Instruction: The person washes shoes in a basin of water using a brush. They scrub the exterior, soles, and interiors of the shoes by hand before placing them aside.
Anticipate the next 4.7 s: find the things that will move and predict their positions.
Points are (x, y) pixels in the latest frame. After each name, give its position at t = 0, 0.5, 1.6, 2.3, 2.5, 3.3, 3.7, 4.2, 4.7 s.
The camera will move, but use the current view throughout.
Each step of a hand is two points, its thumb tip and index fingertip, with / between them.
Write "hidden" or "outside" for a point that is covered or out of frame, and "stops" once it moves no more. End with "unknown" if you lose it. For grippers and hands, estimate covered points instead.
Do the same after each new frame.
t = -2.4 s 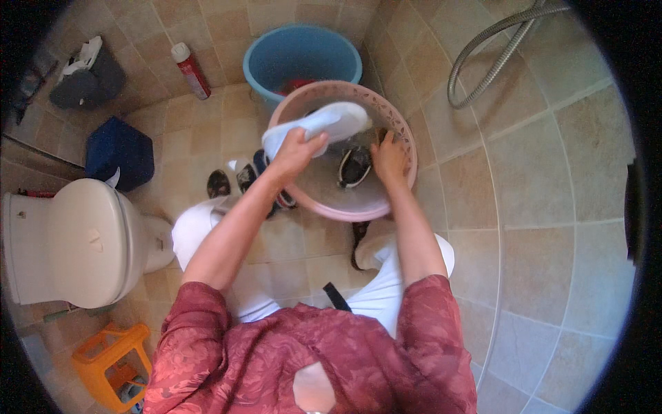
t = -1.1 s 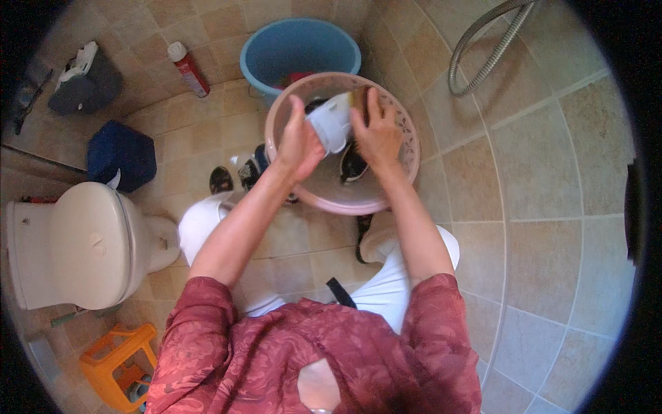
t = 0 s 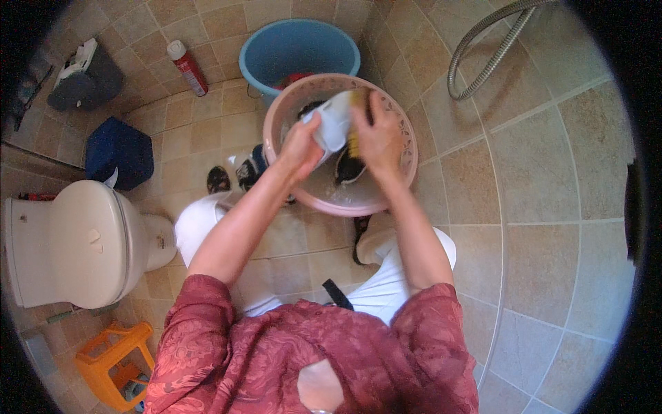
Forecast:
white shoe: (333, 120) (322, 109) (314, 133) (316, 131) (324, 134) (310, 125) (309, 125) (312, 116) (317, 115)
wooden scrub brush with yellow bristles: (358, 124) (375, 133) (336, 125) (337, 128) (346, 141) (373, 137) (375, 142) (372, 130) (343, 151)
left hand: (318, 112)/(334, 108) (294, 97)/(323, 95) (303, 118)/(312, 128) (300, 128)/(302, 128) (308, 123)/(312, 131) (287, 108)/(319, 118) (290, 113)/(319, 121) (290, 100)/(309, 102) (298, 104)/(316, 108)
right hand: (348, 115)/(368, 98) (370, 140)/(383, 123) (327, 138)/(342, 118) (334, 120)/(341, 111) (348, 120)/(354, 115) (363, 128)/(383, 111) (365, 142)/(382, 134) (367, 128)/(378, 116) (337, 147)/(343, 147)

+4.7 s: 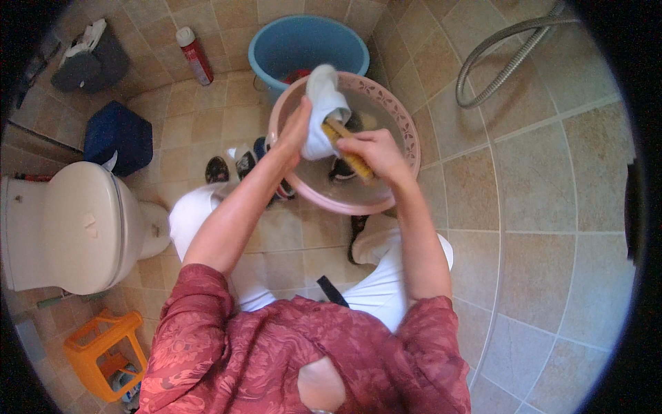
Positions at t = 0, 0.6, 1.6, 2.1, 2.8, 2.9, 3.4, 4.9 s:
white shoe: (324, 112) (325, 115) (322, 114) (321, 103) (323, 114) (319, 112) (333, 120) (335, 123)
wooden scrub brush with yellow bristles: (348, 149) (347, 148) (336, 129) (332, 128) (330, 126) (324, 126) (341, 134) (341, 137)
left hand: (306, 100)/(323, 105) (311, 103)/(327, 109) (310, 104)/(326, 109) (306, 95)/(325, 100) (307, 105)/(324, 112) (306, 105)/(322, 112) (319, 107)/(320, 108) (325, 113)/(327, 113)
right hand: (342, 144)/(347, 145) (341, 140)/(347, 143) (331, 143)/(340, 125) (334, 134)/(340, 126) (321, 135)/(335, 123) (320, 137)/(334, 123) (328, 136)/(341, 131) (335, 142)/(345, 141)

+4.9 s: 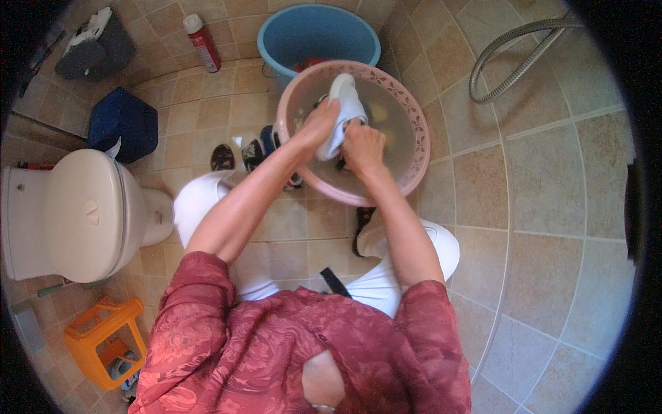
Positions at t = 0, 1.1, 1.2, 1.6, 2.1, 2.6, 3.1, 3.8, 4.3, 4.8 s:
white shoe: (344, 112) (346, 101) (348, 102) (344, 98) (339, 107) (337, 98) (332, 107) (339, 96) (348, 94) (345, 94)
left hand: (335, 102)/(336, 102) (335, 95)/(327, 84) (334, 96)/(324, 83) (332, 95)/(318, 73) (331, 101)/(319, 89) (326, 85)/(327, 73) (324, 93)/(312, 84) (326, 88)/(318, 76) (329, 88)/(333, 81) (327, 89)/(330, 82)
right hand: (344, 131)/(354, 131) (333, 125)/(350, 127) (334, 125)/(347, 130) (342, 127)/(344, 141) (332, 135)/(348, 137) (341, 119)/(342, 137) (339, 130)/(345, 126) (352, 115)/(341, 124) (349, 119)/(340, 122) (343, 120)/(339, 126)

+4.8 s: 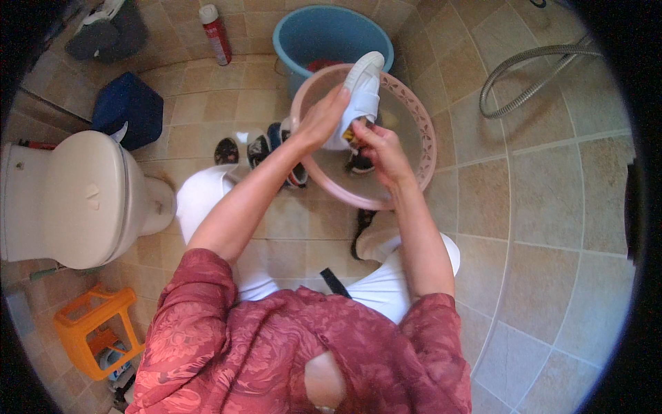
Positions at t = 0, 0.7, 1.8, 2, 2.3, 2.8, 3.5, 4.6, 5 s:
white shoe: (361, 98) (356, 100) (355, 102) (355, 101) (363, 100) (351, 102) (351, 109) (357, 102) (355, 103)
left hand: (345, 92)/(347, 85) (347, 89)/(339, 92) (341, 94)/(336, 93) (335, 93)/(338, 89) (343, 92)/(343, 88) (330, 90)/(331, 95) (334, 95)/(333, 101) (333, 87)/(342, 97) (340, 96)/(341, 105)
right hand: (358, 124)/(353, 129) (346, 128)/(344, 132) (344, 131)/(341, 133) (344, 132)/(338, 136) (352, 125)/(348, 123) (343, 134)/(339, 144) (342, 139)/(339, 143) (350, 134)/(348, 139) (350, 133)/(349, 130)

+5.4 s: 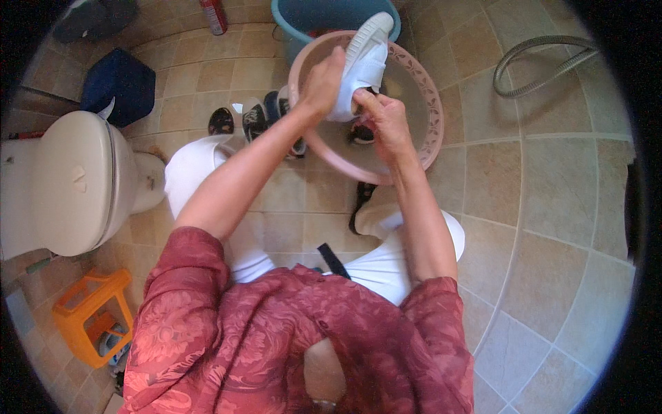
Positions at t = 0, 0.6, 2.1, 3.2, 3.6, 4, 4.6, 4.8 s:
white shoe: (363, 66) (362, 75) (330, 54) (352, 79) (358, 93) (361, 96) (368, 88) (373, 65)
wooden scrub brush with yellow bristles: (363, 98) (366, 102) (406, 109) (398, 105) (418, 112) stops
left hand: (338, 52)/(346, 65) (345, 56)/(343, 69) (300, 35)/(333, 49) (347, 60)/(346, 63) (361, 89)/(345, 77) (347, 114)/(345, 83) (347, 110)/(344, 75) (360, 98)/(347, 58)
right hand: (356, 98)/(356, 108) (350, 105)/(347, 113) (408, 128)/(422, 126) (399, 117)/(410, 110) (376, 102)/(380, 93) (364, 127)/(369, 122) (371, 113)/(373, 109) (378, 89)/(378, 82)

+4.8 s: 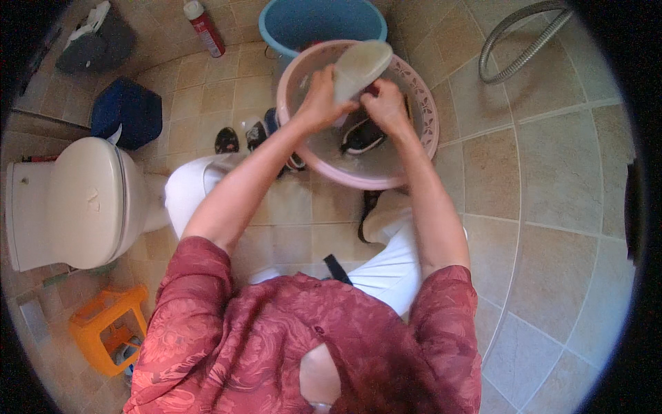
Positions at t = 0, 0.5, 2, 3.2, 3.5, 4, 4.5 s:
white shoe: (357, 72) (346, 35) (271, 143) (259, 135) stops
black sneaker with white trim: (339, 84) (339, 84) (339, 84) (351, 96) (349, 92) (344, 88) (336, 90)
left hand: (351, 106)/(334, 68) (356, 76)/(330, 28) (271, 147)/(262, 147) (343, 116)/(350, 110) (334, 90)/(341, 91) (349, 108)/(346, 105) (361, 108)/(357, 97)
right hand: (367, 96)/(366, 89) (365, 73)/(368, 41) (356, 98)/(359, 83) (363, 105)/(372, 95) (367, 95)/(370, 90) (356, 97)/(360, 89) (366, 94)/(364, 90)

